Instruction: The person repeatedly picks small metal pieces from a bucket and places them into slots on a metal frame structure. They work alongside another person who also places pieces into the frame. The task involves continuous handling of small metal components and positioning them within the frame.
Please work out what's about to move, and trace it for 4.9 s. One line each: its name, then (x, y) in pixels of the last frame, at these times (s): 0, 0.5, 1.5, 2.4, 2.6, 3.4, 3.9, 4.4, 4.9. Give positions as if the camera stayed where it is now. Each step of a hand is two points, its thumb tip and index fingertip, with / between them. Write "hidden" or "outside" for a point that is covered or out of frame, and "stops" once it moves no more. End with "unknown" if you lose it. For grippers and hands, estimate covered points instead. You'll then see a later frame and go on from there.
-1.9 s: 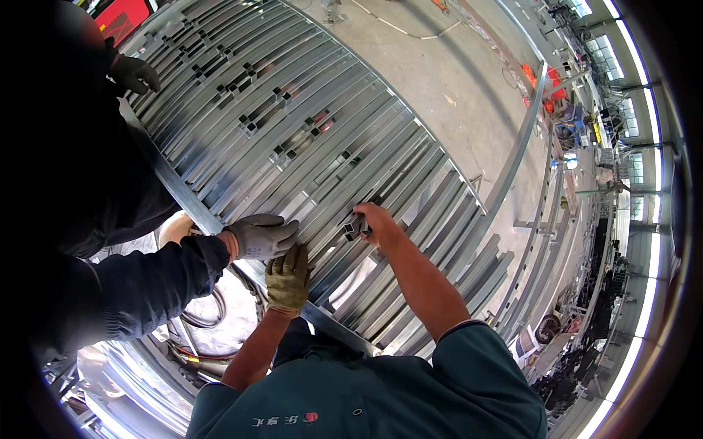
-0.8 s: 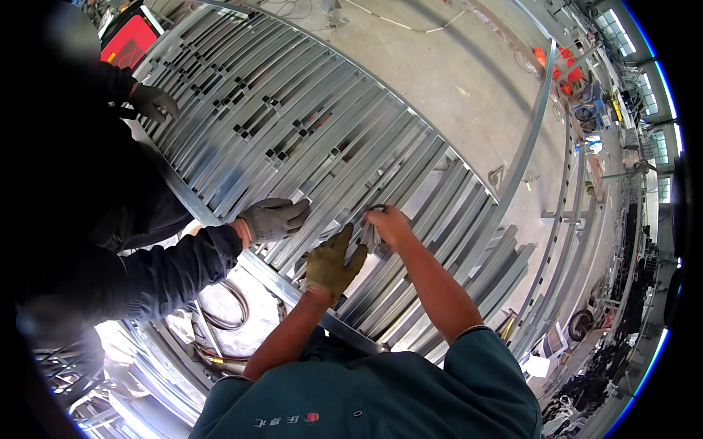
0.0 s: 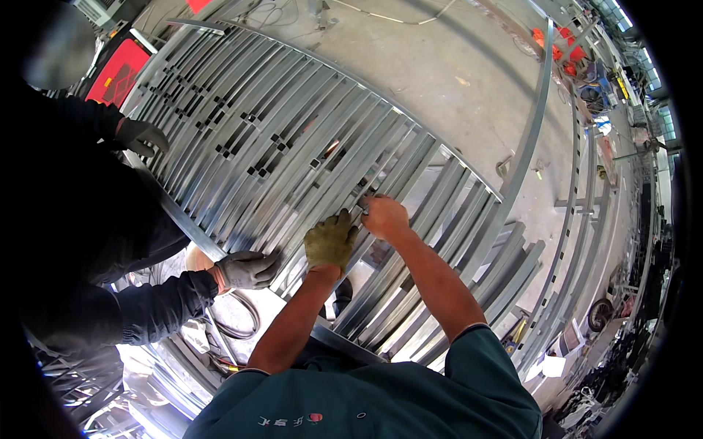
long square steel tube: (382, 202) (375, 214) (375, 220) (373, 228) (370, 227) (370, 217) (370, 222) (368, 223) (371, 227)
left hand: (353, 229)/(343, 217) (324, 284)/(323, 269) (333, 304)/(306, 274) (334, 302)/(317, 277) (336, 302)/(319, 278) (319, 291)/(304, 274) (316, 281)/(309, 271) (321, 282)/(312, 266) (324, 285)/(316, 268)
right hand: (366, 219)/(365, 205) (363, 238)/(359, 219) (404, 192)/(388, 178) (375, 226)/(361, 214) (370, 224)/(366, 215) (374, 196)/(368, 192) (371, 198)/(368, 197) (369, 202)/(367, 202) (370, 242)/(357, 230)

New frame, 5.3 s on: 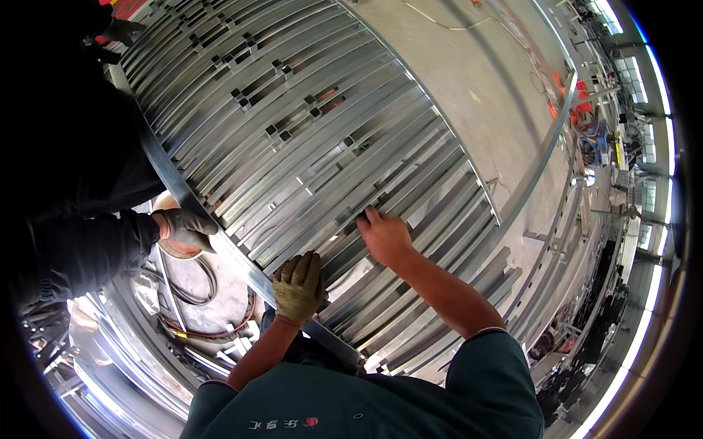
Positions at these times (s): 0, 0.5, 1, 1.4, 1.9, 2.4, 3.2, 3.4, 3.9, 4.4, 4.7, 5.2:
bunch of small square metal pieces: hidden (367, 292) (384, 237) (393, 222) (388, 239) (348, 285) (317, 338) (303, 353) hidden hidden hidden hidden
thin long metal bar: hidden hidden hidden hidden hidden hidden hidden hidden hidden (237, 402) (277, 407) (384, 261)
left hand: (319, 273)/(318, 255) (345, 298)/(346, 277) (374, 259)/(366, 246) (319, 294)/(316, 277) (287, 296)/(288, 287) (257, 318)/(254, 305) (271, 374)/(271, 370) (268, 358)/(265, 357) (268, 328)/(263, 328) (223, 398)/(214, 383) (278, 436)/(252, 416) (336, 319)/(333, 309)
right hand: (370, 232)/(366, 220) (373, 291)/(366, 277) (380, 242)/(389, 227) (383, 227)/(399, 218) (381, 239)/(393, 228) (341, 287)/(350, 268) (311, 341)/(314, 332) (300, 354)/(298, 346) (278, 332)/(274, 328) (252, 408)/(239, 385) (256, 413)/(253, 399) (397, 233)/(383, 233)

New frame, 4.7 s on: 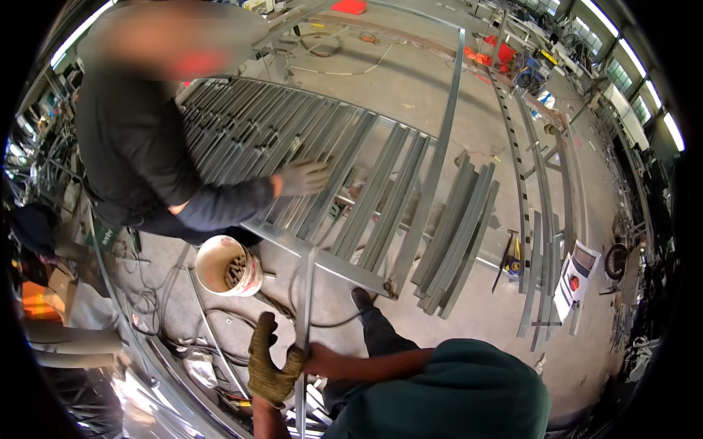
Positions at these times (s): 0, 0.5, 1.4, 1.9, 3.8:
thin long metal bar: (304, 335) (357, 191) (362, 183) (361, 187) (352, 177)
left hand: (302, 353)/(268, 319) (339, 242)/(334, 236) (343, 222)/(341, 212) (344, 224)/(341, 205) (331, 228)/(325, 212)
right hand: (290, 366)/(289, 359) (356, 172)/(351, 181) (366, 169)/(370, 179) (364, 170)/(369, 178) (384, 188)/(393, 188)

